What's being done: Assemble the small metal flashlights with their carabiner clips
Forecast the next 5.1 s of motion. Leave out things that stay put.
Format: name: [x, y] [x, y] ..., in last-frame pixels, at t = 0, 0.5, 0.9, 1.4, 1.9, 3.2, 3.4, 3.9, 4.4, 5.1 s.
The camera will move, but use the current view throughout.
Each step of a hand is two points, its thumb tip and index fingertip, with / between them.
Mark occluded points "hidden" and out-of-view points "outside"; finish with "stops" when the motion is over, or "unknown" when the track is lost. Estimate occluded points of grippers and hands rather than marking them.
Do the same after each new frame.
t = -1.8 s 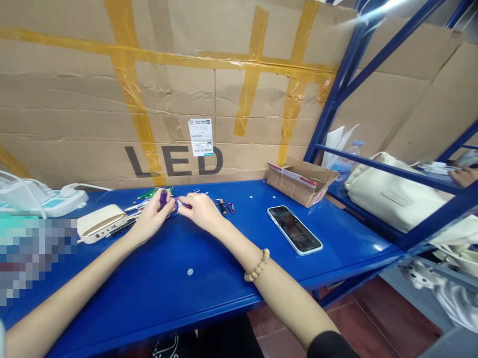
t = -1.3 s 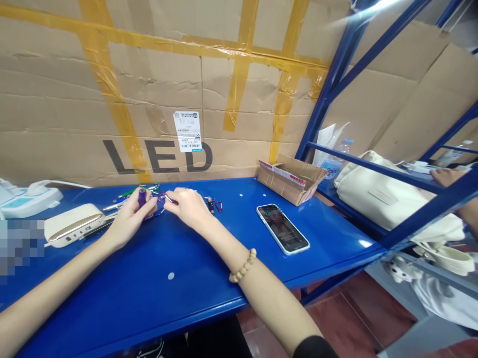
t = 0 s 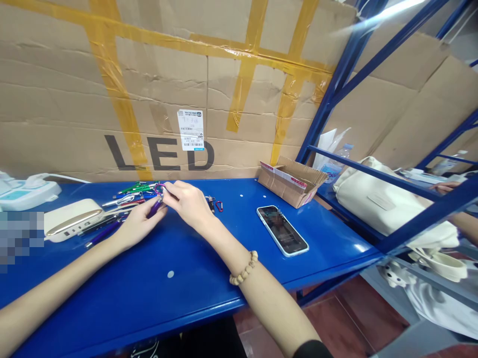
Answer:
purple flashlight with clip: [155, 208] [160, 212] [157, 211] [155, 208] [156, 209] [153, 208] [151, 207] [150, 205] [132, 191] hidden
left hand: [169, 208]/[169, 206] [173, 212]/[175, 209] [171, 210]/[170, 209] [168, 208]/[165, 210] [168, 209]/[166, 211] [162, 210]/[155, 217] [159, 207]/[153, 217] [157, 203]/[155, 212] [144, 187]/[144, 196] [144, 196]/[142, 194]
right hand: [163, 192]/[163, 194] [164, 193]/[165, 196] [164, 195]/[164, 197] [162, 196]/[163, 199] [163, 195]/[164, 198] [160, 197]/[158, 196] [158, 198]/[157, 196] [160, 197]/[160, 200] [198, 174]/[194, 172] [210, 188]/[210, 186]

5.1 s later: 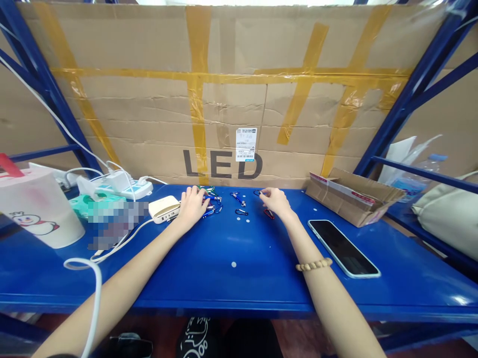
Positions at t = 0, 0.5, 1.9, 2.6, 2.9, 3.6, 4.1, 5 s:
red flashlight: hidden hidden hidden hidden hidden [177, 174] [165, 174] hidden
red carabiner clip: [269, 214] [269, 214] [271, 198] [258, 195] [260, 213] stops
left hand: [210, 197]/[207, 195] [236, 219]/[241, 219] [230, 210]/[233, 211] [199, 199]/[202, 198] [197, 196]/[201, 195] [180, 170]/[183, 169] [161, 161]/[165, 165] [181, 201]/[176, 187]
right hand: [262, 195]/[260, 193] [266, 186]/[262, 183] [270, 204]/[269, 201] [258, 199]/[258, 196] [260, 212]/[258, 211] [230, 204]/[229, 190] [207, 215]/[203, 209] [250, 192]/[250, 193]

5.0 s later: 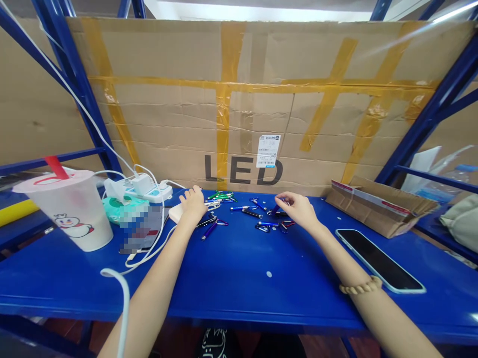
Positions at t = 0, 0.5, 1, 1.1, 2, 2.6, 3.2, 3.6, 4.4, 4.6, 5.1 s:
purple flashlight with clip: [277, 208] [298, 213] [298, 226] stops
purple flashlight: [210, 230] [225, 230] [240, 230] stops
red flashlight: hidden hidden hidden hidden hidden hidden [185, 177] [186, 177] [195, 179] stops
green flashlight: hidden hidden hidden hidden [234, 204] [252, 208] stops
right hand: [278, 198]/[276, 199] [303, 204]/[294, 201] [298, 197]/[296, 198] [289, 200]/[285, 199] [232, 208]/[230, 203] [226, 196]/[223, 193] [224, 200]/[221, 200] [213, 199]/[214, 197] [226, 217]/[225, 217] [222, 225]/[221, 222] [216, 225]/[214, 214]

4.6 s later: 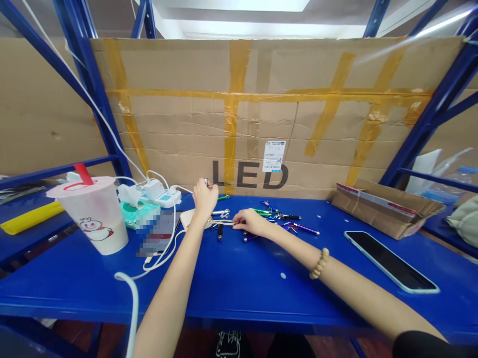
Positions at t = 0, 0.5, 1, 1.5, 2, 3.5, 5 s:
red flashlight: [208, 184] [208, 182] [225, 188] [242, 200] [241, 201] [246, 207] [245, 206]
left hand: [212, 187]/[210, 186] [212, 186]/[210, 185] [230, 193]/[228, 191] [245, 204]/[242, 205] [245, 204]/[241, 204] [245, 209]/[241, 213] [243, 209]/[241, 213]
right hand: [233, 228]/[232, 225] [228, 228]/[225, 217] [250, 222]/[251, 225] [250, 225]/[255, 224] [253, 222]/[250, 223] [257, 205]/[252, 200] [255, 206]/[249, 201]

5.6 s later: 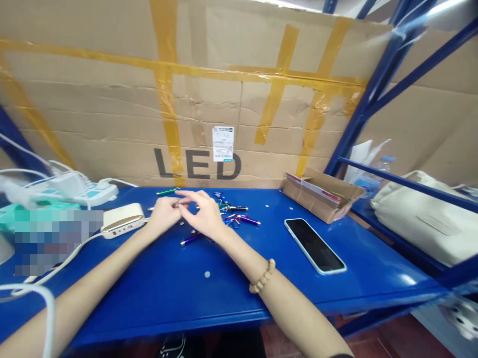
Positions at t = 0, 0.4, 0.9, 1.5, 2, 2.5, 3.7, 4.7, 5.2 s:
red flashlight: [178, 204] [174, 202] [162, 214] [182, 194] [190, 201] [194, 212] [165, 190] [181, 202] [182, 202]
left hand: [183, 207]/[183, 213] [181, 202]/[168, 211] [182, 205]/[161, 219] [190, 195]/[193, 192] [195, 200]/[201, 195] [194, 219]/[199, 204] [170, 190]/[176, 180] [191, 201]/[195, 200] [190, 203]/[198, 199]
right hand: [182, 206]/[174, 193] [186, 198]/[180, 188] [196, 193]/[190, 190] [199, 187]/[195, 184] [195, 193]/[186, 195] [197, 207]/[196, 205] [171, 238]/[177, 234] [188, 197]/[187, 194] [188, 201]/[186, 201]

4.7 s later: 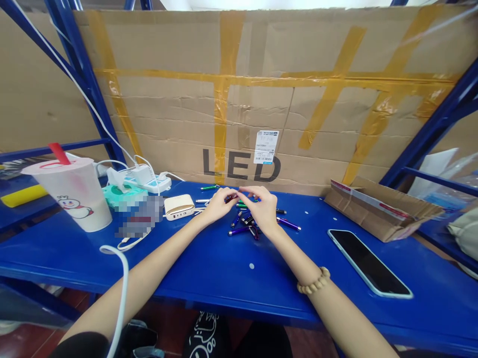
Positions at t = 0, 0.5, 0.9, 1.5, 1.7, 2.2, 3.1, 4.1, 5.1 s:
red flashlight: [230, 197] [231, 197] [216, 183] [223, 197] [223, 197] [227, 201] hidden hidden hidden
left hand: [238, 197]/[241, 197] [237, 198]/[243, 196] [223, 182]/[224, 185] [224, 187]/[225, 199] [224, 189]/[222, 201] [227, 191]/[225, 206] [217, 185]/[214, 194] [220, 186]/[216, 195] [193, 167]/[187, 176]
right hand: [240, 193]/[238, 190] [238, 196]/[235, 196] [228, 209]/[227, 205] [226, 215]/[225, 215] [237, 196]/[236, 196] [232, 202]/[229, 201] [218, 222]/[217, 222] [258, 185]/[253, 182] [280, 211]/[275, 207]

